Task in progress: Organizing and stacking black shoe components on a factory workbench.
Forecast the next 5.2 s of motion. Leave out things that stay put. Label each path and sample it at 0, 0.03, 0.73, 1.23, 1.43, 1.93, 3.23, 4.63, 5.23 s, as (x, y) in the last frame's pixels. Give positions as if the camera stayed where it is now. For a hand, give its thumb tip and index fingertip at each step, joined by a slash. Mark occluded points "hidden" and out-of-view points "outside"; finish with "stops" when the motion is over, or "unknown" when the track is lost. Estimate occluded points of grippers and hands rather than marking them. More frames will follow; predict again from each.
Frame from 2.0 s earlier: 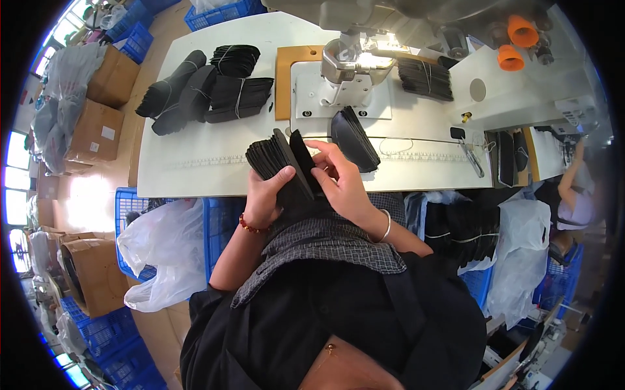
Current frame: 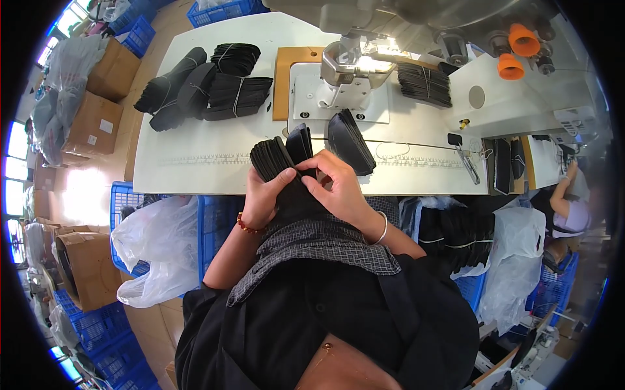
right hand: (307, 179)/(301, 168) (308, 179)/(302, 168) (302, 180)/(298, 165) (297, 187)/(297, 169) (296, 187)/(299, 170) (304, 178)/(300, 166) (300, 185)/(300, 176) (297, 186)/(300, 178) (295, 190)/(299, 181)

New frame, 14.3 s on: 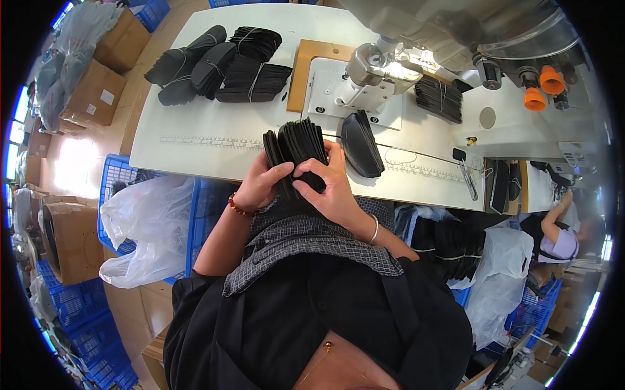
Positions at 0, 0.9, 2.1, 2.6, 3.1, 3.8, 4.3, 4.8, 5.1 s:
stack of black shoe components: (297, 159) (297, 159) (298, 158) (294, 157) (276, 159) (271, 162) (269, 162) (266, 157) (264, 154)
left hand: (287, 162)/(294, 145) (290, 161)/(296, 142) (290, 159)/(293, 140) (296, 156)/(293, 137) (290, 161)/(275, 126) (270, 155)/(277, 144) (268, 154)/(275, 140) unknown
right hand: (301, 183)/(298, 174) (292, 188)/(297, 173) (297, 185)/(296, 173) (294, 185)/(298, 159) (280, 191)/(297, 149) (524, 299)/(486, 362) (494, 298)/(442, 306) (416, 228)/(371, 204) (368, 196)/(347, 177)

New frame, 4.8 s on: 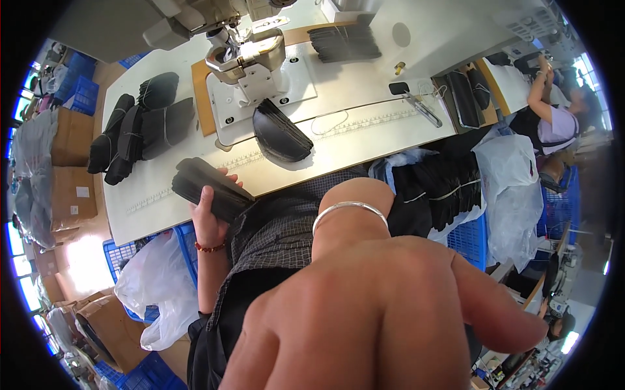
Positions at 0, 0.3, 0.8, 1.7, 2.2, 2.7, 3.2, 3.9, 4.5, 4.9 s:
stack of black shoe components: (207, 186) (204, 185) (215, 185) (223, 182) stops
right hand: (257, 231)/(219, 219) (226, 208)/(215, 194) (240, 185)/(235, 173) (244, 177)/(235, 160) (240, 191)/(236, 175) (249, 181)/(233, 168) (250, 183)/(232, 170) (247, 185)/(232, 171) (245, 187)/(235, 175) (251, 185)/(237, 177)

